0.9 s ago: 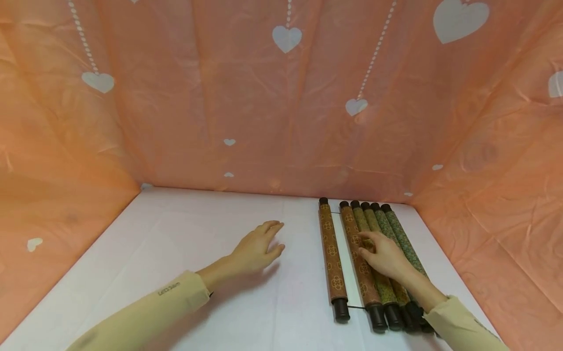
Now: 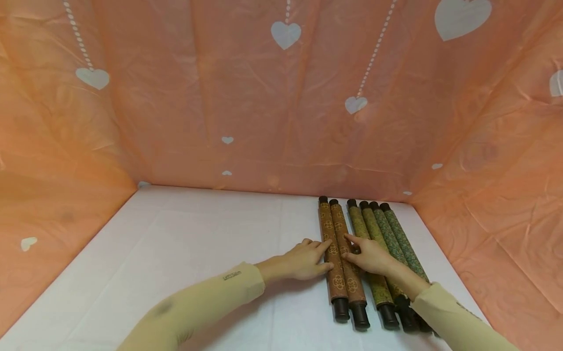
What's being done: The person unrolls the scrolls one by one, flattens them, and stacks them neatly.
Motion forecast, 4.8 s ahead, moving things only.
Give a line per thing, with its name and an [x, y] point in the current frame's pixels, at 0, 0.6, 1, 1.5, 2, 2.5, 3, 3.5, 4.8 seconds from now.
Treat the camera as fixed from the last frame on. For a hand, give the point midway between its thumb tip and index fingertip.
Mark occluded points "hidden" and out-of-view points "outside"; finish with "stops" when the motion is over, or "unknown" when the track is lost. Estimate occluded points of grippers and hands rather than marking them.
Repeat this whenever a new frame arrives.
brown patterned scroll: [340, 255] [333, 256] [315, 253] [279, 259] [263, 267] stops
left hand: [329, 252] [325, 254] [307, 252] [271, 258] [255, 267] [253, 271] [255, 266] [253, 268] [242, 267]
right hand: [340, 244] [335, 248] [318, 247] [283, 252] [266, 260] [263, 265] [264, 265] [270, 264] [280, 263]

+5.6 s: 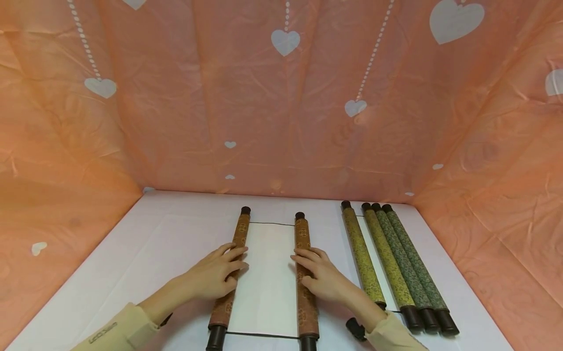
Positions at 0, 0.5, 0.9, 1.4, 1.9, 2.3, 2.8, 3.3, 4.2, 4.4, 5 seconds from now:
left hand: [236, 273] [232, 275] [225, 275] [217, 271] [213, 278] [208, 280] [198, 271] [188, 267] [172, 264] [168, 263] [163, 264]
right hand: [294, 265] [297, 267] [304, 268] [314, 265] [320, 263] [329, 264] [340, 263] [347, 260] [346, 262] [346, 262] [342, 266]

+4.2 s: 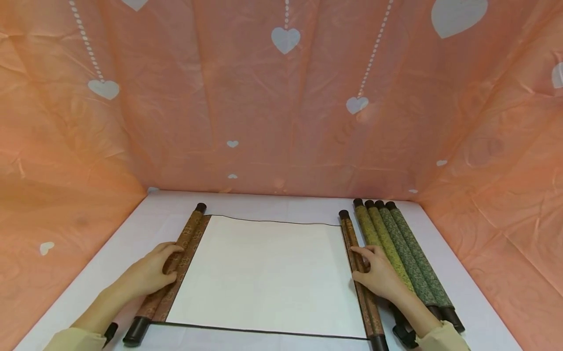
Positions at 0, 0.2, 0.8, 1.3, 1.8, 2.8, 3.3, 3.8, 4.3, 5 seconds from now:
brown patterned scroll: [271, 272] [268, 272] [262, 271] [261, 271] [262, 271] [263, 243] stops
left hand: [176, 263] [173, 262] [167, 263] [168, 261] [170, 261] [181, 235] [183, 237] [210, 222] [271, 210] [345, 240]
right hand: [349, 260] [349, 260] [345, 264] [350, 262] [345, 260] [340, 233] [338, 239] [345, 234] [376, 230] [387, 248]

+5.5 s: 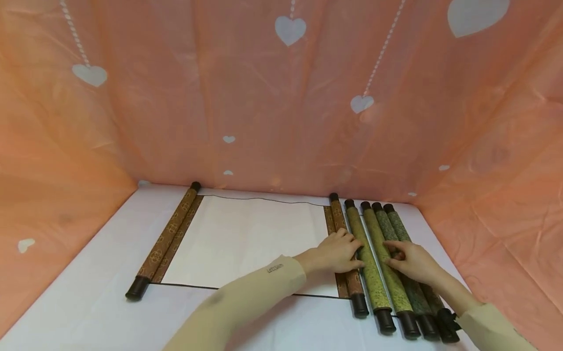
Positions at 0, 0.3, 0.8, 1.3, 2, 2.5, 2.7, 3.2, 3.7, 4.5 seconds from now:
yellow-green patterned scroll: [376, 259] [374, 259] [375, 259] [382, 251] [337, 228] [285, 234] stops
left hand: [362, 255] [366, 255] [370, 255] [376, 244] [327, 213] [278, 210] [276, 213] [271, 213] stops
right hand: [380, 253] [376, 251] [374, 248] [382, 238] [343, 216] [293, 221] [290, 223] [291, 225] [298, 224] [304, 218]

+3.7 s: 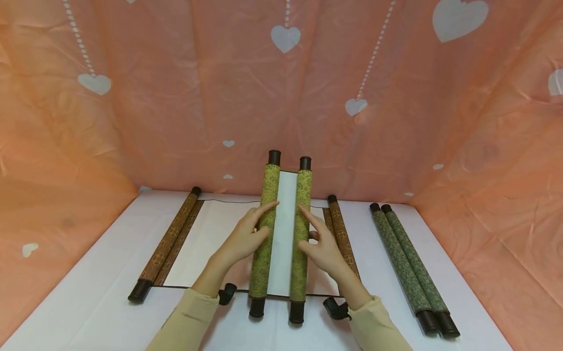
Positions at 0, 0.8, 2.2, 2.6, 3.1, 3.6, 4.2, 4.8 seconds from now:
left hand: [270, 214] [268, 214] [252, 208] [249, 207] [248, 208] [236, 208] [234, 206] [223, 205]
right hand: [297, 223] [303, 218] [320, 213] [323, 213] [326, 213] [337, 214] [334, 210] [345, 211]

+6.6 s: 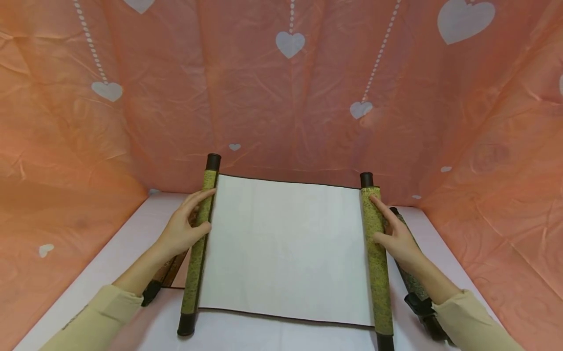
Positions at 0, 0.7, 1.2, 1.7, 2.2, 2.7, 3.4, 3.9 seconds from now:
yellow-green patterned scroll: [287, 249] [289, 249] [295, 253] [295, 254] [290, 256] [288, 257] [269, 256] [258, 253]
left hand: [209, 206] [209, 206] [199, 206] [201, 209] [192, 208] [186, 210] [172, 207] [169, 206]
right hand: [368, 215] [371, 212] [384, 213] [380, 213] [389, 213] [384, 213] [366, 208] [345, 208]

